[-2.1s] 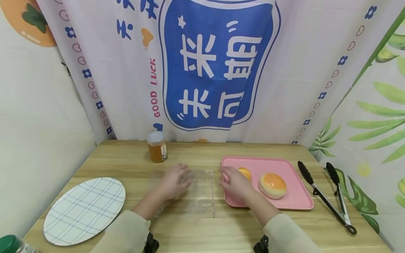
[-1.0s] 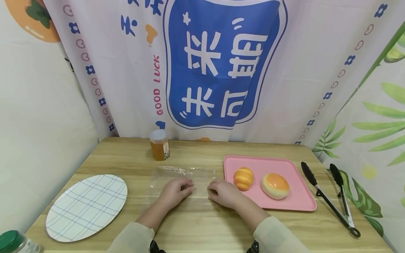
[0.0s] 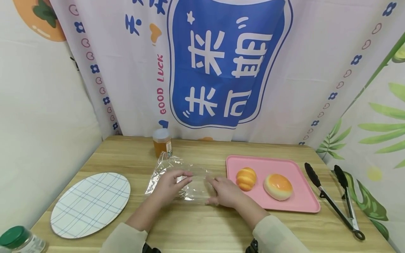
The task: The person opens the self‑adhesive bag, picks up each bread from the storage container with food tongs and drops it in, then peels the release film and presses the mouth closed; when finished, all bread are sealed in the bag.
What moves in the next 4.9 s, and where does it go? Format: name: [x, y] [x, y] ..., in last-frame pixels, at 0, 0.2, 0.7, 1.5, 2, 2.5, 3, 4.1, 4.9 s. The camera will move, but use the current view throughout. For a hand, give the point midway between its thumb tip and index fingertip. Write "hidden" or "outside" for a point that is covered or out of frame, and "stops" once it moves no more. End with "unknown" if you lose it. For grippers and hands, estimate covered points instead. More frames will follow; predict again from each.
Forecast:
black-tipped metal food tongs: [337, 202] [337, 202] [337, 202] [337, 202] [336, 198] [334, 196] [321, 203] [308, 199] [263, 191]
round golden bun: [278, 187] [278, 187] [278, 187] [278, 187] [278, 187] [278, 187] [278, 187] [276, 179] [226, 185]
right hand: [200, 189] [200, 188] [205, 186] [297, 180] [331, 194] [329, 192] [317, 199] [304, 200] [258, 190]

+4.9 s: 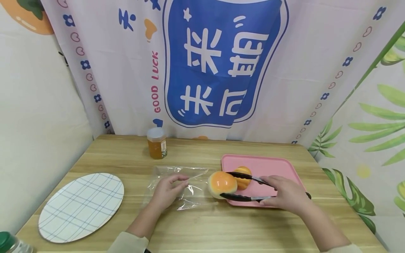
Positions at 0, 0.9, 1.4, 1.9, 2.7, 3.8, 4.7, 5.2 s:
black-tipped metal food tongs: [261, 190] [231, 192] [222, 191] [219, 190] [213, 192] [211, 192] [231, 192] [263, 183]
round golden bun: [222, 185] [198, 191] [191, 191] [190, 190] [187, 192] [170, 186] [171, 185] [168, 184]
left hand: [183, 181] [188, 184] [190, 185] [188, 184] [190, 185] [191, 185] [191, 184] [188, 181]
right hand: [254, 189] [226, 191] [218, 191] [216, 190] [209, 191] [207, 190] [226, 191] [257, 184]

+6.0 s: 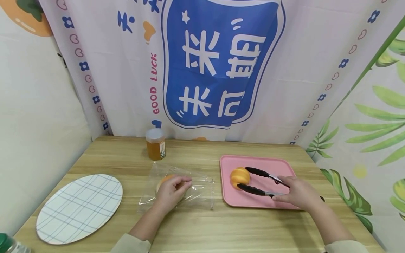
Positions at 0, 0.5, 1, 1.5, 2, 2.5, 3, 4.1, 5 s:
black-tipped metal food tongs: [271, 186] [271, 187] [260, 190] [254, 195] [251, 198] [249, 196] [244, 196] [234, 192] [233, 193]
striped croissant bread: [240, 179] [238, 178] [222, 185] [214, 193] [213, 198] [212, 191] [206, 192] [197, 191] [195, 191]
right hand: [269, 187] [267, 188] [257, 191] [249, 197] [246, 198] [244, 195] [238, 194] [230, 192] [228, 192]

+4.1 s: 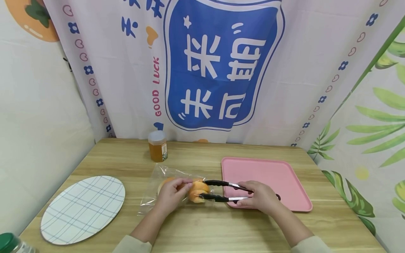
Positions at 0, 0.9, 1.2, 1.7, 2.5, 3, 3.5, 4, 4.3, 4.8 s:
black-tipped metal food tongs: [235, 193] [234, 194] [242, 193] [284, 185] [330, 200] [328, 200] [328, 198] [331, 201] stops
right hand: [231, 193] [229, 193] [237, 193] [279, 185] [325, 195] [324, 194] [319, 186] [249, 187] [215, 205] [198, 201]

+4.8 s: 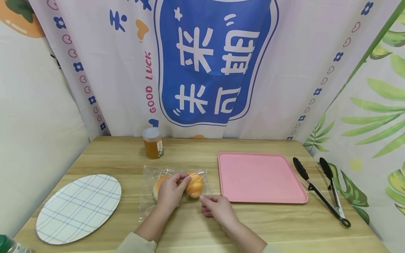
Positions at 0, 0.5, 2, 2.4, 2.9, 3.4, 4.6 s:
clear self-adhesive plastic bag: [174, 190] [174, 190] [182, 200] [182, 199] [196, 179] [200, 168] [198, 174]
round golden bun: [161, 186] [161, 187] [171, 203] [173, 202] [193, 190] [196, 180] [196, 188]
striped croissant bread: [194, 186] [194, 186] [191, 183] [192, 181] [199, 163] [202, 159] [204, 172]
left hand: [184, 177] [185, 178] [178, 171] [176, 168] [174, 156] [178, 154] [174, 160]
right hand: [195, 197] [194, 194] [202, 192] [204, 187] [216, 166] [218, 158] [219, 163]

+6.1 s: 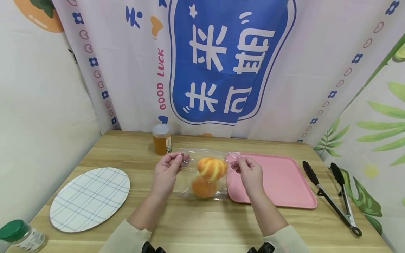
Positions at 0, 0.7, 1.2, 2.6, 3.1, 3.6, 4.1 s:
thin clear release film strip: hidden hidden hidden hidden [195, 151] [201, 151] [211, 151]
left hand: [177, 155] [182, 153] [184, 155] [185, 157] [185, 156] [183, 157] [181, 155]
right hand: [230, 160] [199, 151] [182, 151] [185, 152] [192, 150] [206, 148] [226, 149]

